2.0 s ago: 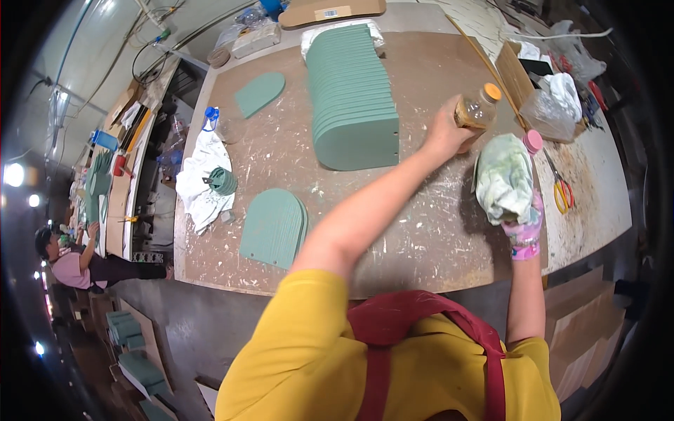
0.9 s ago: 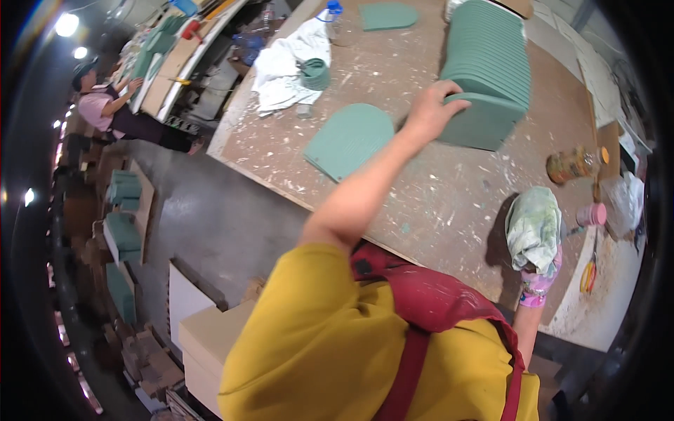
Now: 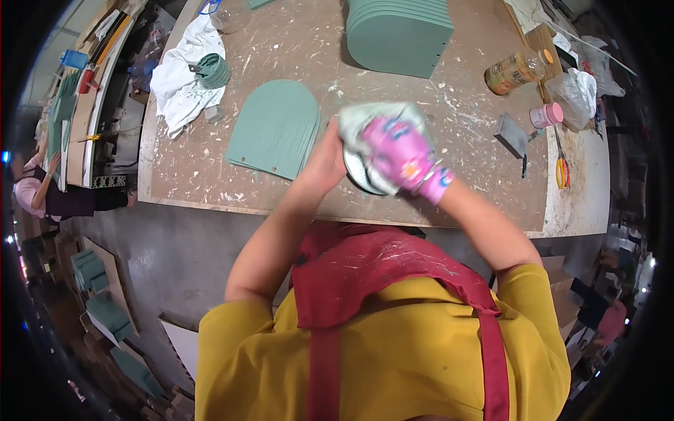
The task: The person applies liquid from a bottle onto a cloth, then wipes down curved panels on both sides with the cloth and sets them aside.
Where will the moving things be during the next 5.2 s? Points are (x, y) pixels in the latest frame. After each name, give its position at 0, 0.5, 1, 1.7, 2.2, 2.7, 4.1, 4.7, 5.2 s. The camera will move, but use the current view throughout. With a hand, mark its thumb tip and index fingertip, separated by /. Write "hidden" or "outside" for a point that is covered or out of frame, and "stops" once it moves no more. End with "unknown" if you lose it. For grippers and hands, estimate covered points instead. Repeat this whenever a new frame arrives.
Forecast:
stained white wiping cloth: (374, 135) (434, 119) (469, 130) (437, 148) (435, 137) (395, 126) (450, 144) (411, 130) (353, 128)
green arched panel: (365, 173) (389, 150) (393, 151) (395, 163) (394, 150) (379, 162) (401, 163) (370, 149) (403, 132)
left hand: (336, 118)/(366, 124) (348, 133)/(355, 130) (352, 128)/(346, 112) (393, 133)/(396, 114) (384, 191)/(404, 168) (428, 209)/(438, 181) (374, 201)/(373, 168) (365, 162)/(363, 146) (364, 160)/(364, 146)
right hand: (385, 135)/(381, 120) (425, 127)/(427, 117) (466, 125)/(472, 117) (425, 159)/(427, 144) (434, 137)/(429, 118) (398, 136)/(396, 122) (448, 141)/(449, 128) (400, 156)/(392, 131) (362, 146)/(357, 131)

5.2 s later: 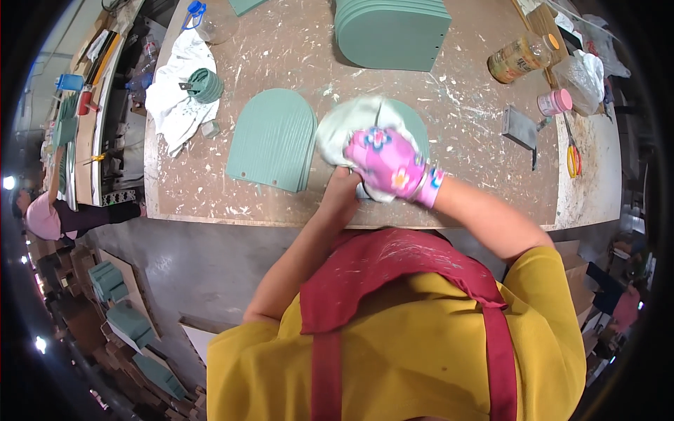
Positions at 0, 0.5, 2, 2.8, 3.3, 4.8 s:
stained white wiping cloth: (353, 132) (430, 126) (386, 169) (446, 113) (457, 130) (400, 129)
green arched panel: (405, 132) (390, 149) (374, 138) (379, 155) (368, 126) (278, 143)
left hand: (367, 164)/(366, 147) (367, 166)/(371, 148) (359, 169)/(359, 152) (353, 177)/(342, 155) (334, 158)/(332, 141) (271, 107)/(260, 86)
right hand: (363, 150)/(357, 135) (418, 142)/(418, 126) (412, 184)/(411, 169) (447, 113)/(449, 103) (456, 133)/(457, 124) (402, 109)/(398, 96)

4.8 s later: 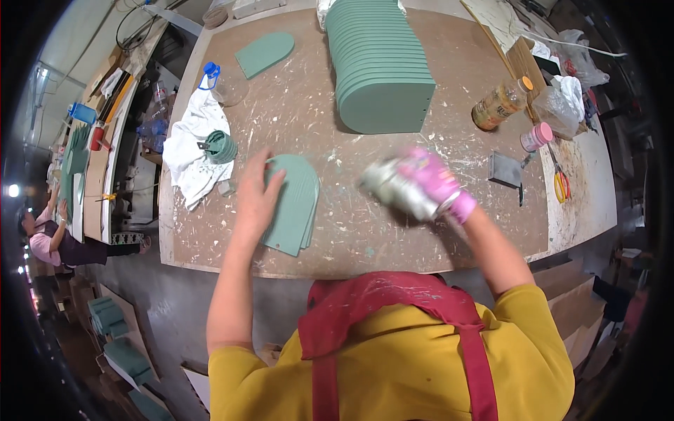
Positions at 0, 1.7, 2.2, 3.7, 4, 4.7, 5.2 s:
stained white wiping cloth: (395, 187) (401, 194) (417, 142) (468, 248) (479, 189) (422, 178) (386, 189)
green arched panel: (385, 108) (383, 199) (401, 207) (432, 195) (402, 206) (402, 220) (401, 233)
left hand: (282, 172)/(271, 152) (366, 199)/(366, 187) (375, 209)/(369, 189) (391, 202)/(407, 194) (377, 212)/(376, 195) (365, 209)/(363, 196) (374, 211)/(373, 200)
right hand: (396, 170)/(392, 156) (404, 216)/(400, 205) (407, 152)/(409, 147) (471, 208)/(463, 191) (465, 178)/(461, 171) (421, 174)/(422, 159) (385, 195)/(379, 190)

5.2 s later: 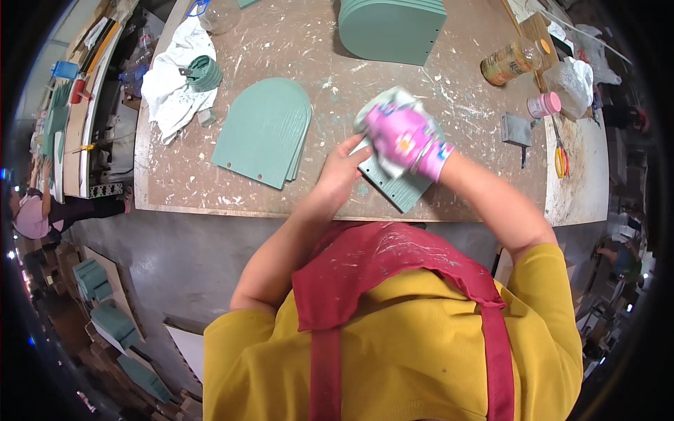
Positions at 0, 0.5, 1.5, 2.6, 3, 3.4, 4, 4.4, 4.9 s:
stained white wiping cloth: (385, 124) (415, 100) (395, 178) (392, 163) (393, 168) (408, 176) (400, 170) (421, 174) (428, 176)
green arched panel: (398, 174) (401, 159) (401, 139) (412, 143) (414, 138) (407, 143) (418, 140) (410, 145) (409, 147)
left hand: (370, 148)/(369, 137) (370, 147)/(369, 137) (363, 144)/(367, 132) (410, 130)/(418, 107) (415, 127)/(421, 104) stops
right hand: (384, 131)/(378, 125) (408, 105)/(404, 100) (408, 194)/(404, 171) (376, 196)/(375, 185) (385, 200)/(384, 187) (391, 204)/(388, 193) (392, 191)/(390, 183) (405, 191)/(405, 185) (401, 194)/(401, 187)

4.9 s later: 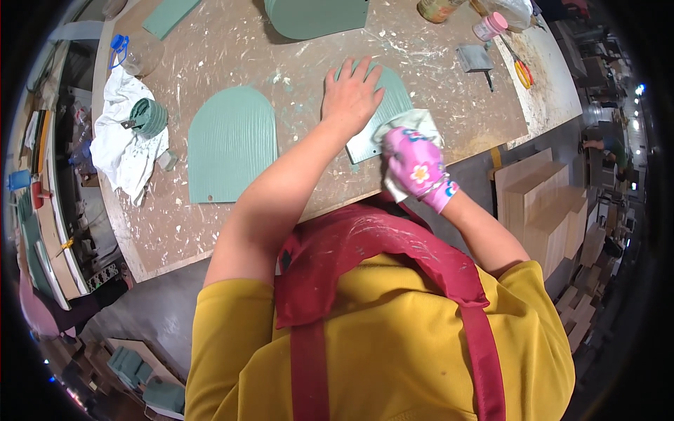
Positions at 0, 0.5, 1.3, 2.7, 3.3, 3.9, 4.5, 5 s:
stained white wiping cloth: (409, 131) (403, 134) (426, 129) (407, 94) (406, 56) (414, 74) (404, 75) (352, 64)
green arched panel: (377, 111) (372, 111) (373, 113) (363, 128) (367, 137) (366, 133) (339, 117) (355, 134)
left hand: (379, 90)/(376, 67) (376, 90)/(372, 67) (373, 90)/(369, 66) (395, 194)/(396, 155) (393, 190)/(392, 161) (403, 183)/(401, 147) (328, 140)/(310, 120) (335, 152)/(318, 137)
right hand: (389, 158)/(387, 151) (401, 146)/(403, 137) (418, 134)/(422, 128) (411, 114)/(406, 102) (397, 56)/(395, 52) (413, 70)/(411, 65) (397, 59)/(391, 57) (345, 69)/(344, 67)

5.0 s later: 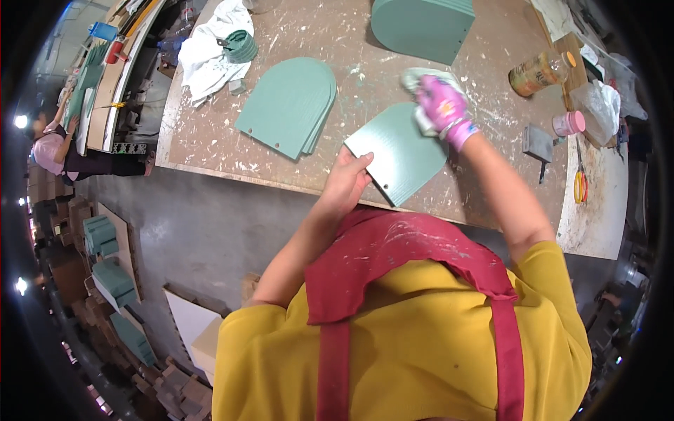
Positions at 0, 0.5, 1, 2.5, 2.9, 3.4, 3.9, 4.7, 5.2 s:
stained white wiping cloth: (428, 93) (455, 93) (369, 125) (422, 142) (437, 142) (415, 170) (434, 195) (431, 150) (362, 148)
green arched panel: (398, 151) (404, 149) (423, 121) (406, 133) (405, 139) (416, 129) (404, 140) (299, 101) (296, 105)
left hand: (372, 155)/(368, 137) (378, 149)/(372, 134) (432, 181)/(433, 148) (409, 115)/(410, 93) (408, 113)/(409, 92) (405, 108)/(403, 84) (378, 120)/(377, 100) (270, 94)/(261, 74) (257, 104)/(255, 89)
right hand: (419, 93)/(420, 92) (449, 84)/(453, 79) (380, 138)/(375, 132) (411, 169)/(408, 157) (420, 163)/(420, 156) (404, 185)/(407, 179) (430, 184)/(435, 172) (428, 130)/(424, 124) (344, 128)/(345, 120)

